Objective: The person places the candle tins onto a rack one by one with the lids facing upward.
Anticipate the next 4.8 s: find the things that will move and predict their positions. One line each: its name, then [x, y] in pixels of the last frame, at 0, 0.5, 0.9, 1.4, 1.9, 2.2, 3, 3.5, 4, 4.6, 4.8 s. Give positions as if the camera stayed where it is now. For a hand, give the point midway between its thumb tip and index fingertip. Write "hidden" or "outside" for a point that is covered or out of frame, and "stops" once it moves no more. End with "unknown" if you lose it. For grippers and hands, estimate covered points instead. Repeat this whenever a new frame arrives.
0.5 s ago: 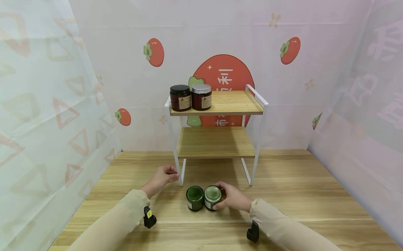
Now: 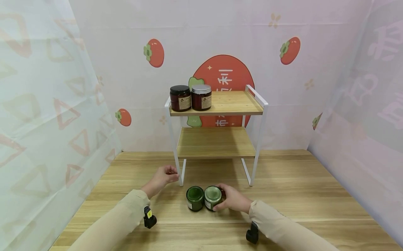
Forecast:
light green candle jar with black lid: [213, 199] [213, 199] [213, 198] [217, 187] [220, 171] [221, 171] [220, 172] [224, 157] [231, 120] [234, 88] [233, 83]
right hand: [213, 201] [212, 202] [213, 202] [217, 189] [219, 171] [218, 170] [219, 169] [223, 154] [233, 115] [235, 82] [234, 77]

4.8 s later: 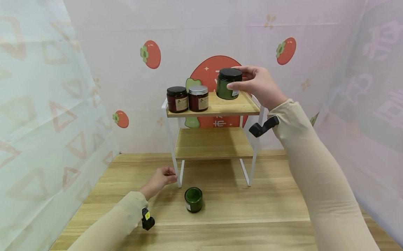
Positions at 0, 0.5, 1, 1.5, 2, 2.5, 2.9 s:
light green candle jar with black lid: [229, 84] [223, 85] [221, 93] [219, 97] stops
right hand: [231, 78] [225, 79] [221, 86] [220, 89] [219, 90] [218, 90] [220, 86]

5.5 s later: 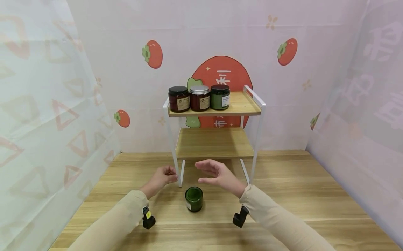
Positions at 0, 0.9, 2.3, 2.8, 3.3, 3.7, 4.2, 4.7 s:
dark green candle jar with black lid: [194, 199] [194, 199] [194, 199] [194, 199] [196, 199] [200, 184] [207, 169] [212, 168]
right hand: [197, 174] [195, 191] [193, 201] [194, 203] [195, 202] [199, 188] [205, 170] [209, 168]

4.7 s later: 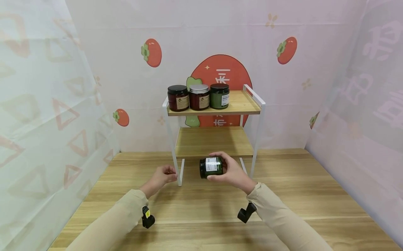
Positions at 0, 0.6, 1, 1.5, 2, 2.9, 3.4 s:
dark green candle jar with black lid: [212, 167] [212, 170] [213, 169] [218, 161] [224, 147] [244, 93] [245, 82]
right hand: [208, 167] [210, 167] [212, 165] [217, 158] [225, 144] [245, 87] [248, 75]

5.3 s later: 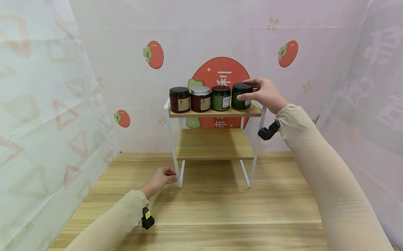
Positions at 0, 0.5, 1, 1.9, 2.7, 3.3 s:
right hand: [241, 89] [240, 91] [240, 91] [240, 91] [242, 87] [249, 80]

